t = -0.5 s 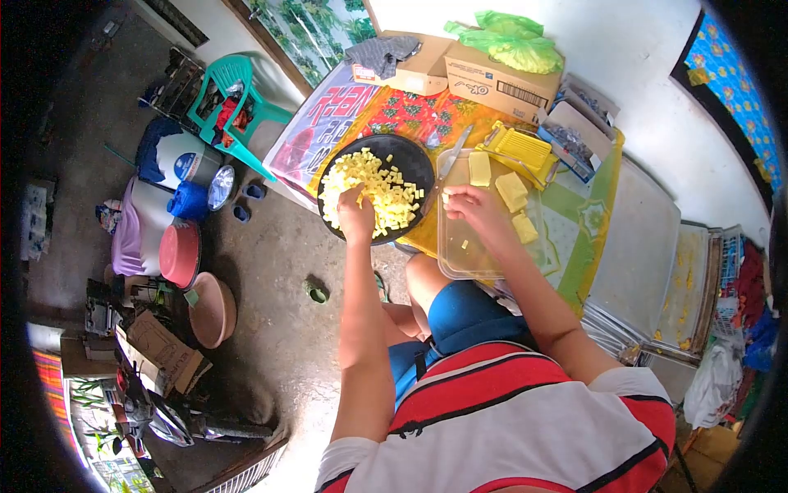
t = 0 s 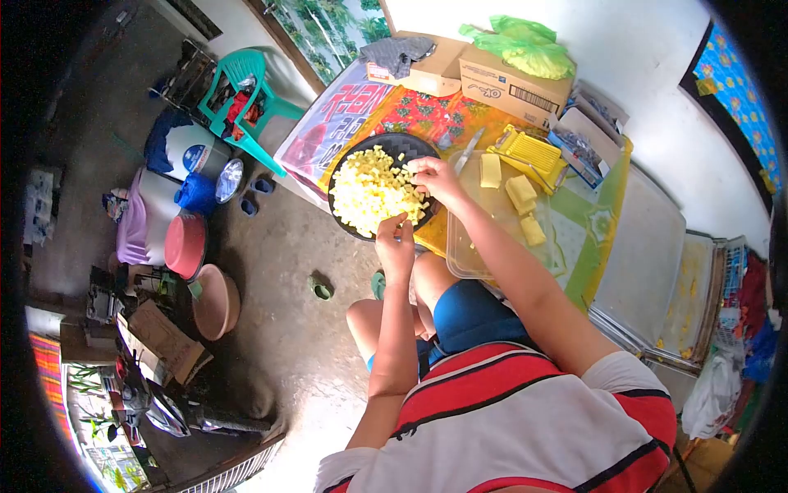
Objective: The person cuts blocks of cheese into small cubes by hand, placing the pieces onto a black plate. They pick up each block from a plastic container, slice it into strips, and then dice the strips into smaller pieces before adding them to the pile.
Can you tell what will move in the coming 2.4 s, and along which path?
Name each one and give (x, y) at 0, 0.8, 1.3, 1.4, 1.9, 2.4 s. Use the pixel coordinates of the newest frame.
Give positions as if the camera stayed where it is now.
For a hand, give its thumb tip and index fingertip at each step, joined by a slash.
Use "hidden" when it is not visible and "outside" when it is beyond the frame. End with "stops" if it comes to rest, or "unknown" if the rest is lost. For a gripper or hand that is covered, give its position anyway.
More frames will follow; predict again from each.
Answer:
pale yellow cheese block: (532, 230) (527, 226) (512, 233) (510, 231) (502, 228) (516, 229)
left hand: (407, 222)/(402, 215) (472, 233)/(472, 227) (472, 235)/(474, 229) (482, 236)/(480, 227) (495, 238)/(496, 229) (499, 237)/(503, 232)
right hand: (415, 176)/(411, 167) (530, 237)/(533, 218) (524, 224)/(514, 212) (524, 221)/(510, 207) (510, 226)/(506, 203) (520, 228)/(518, 204)

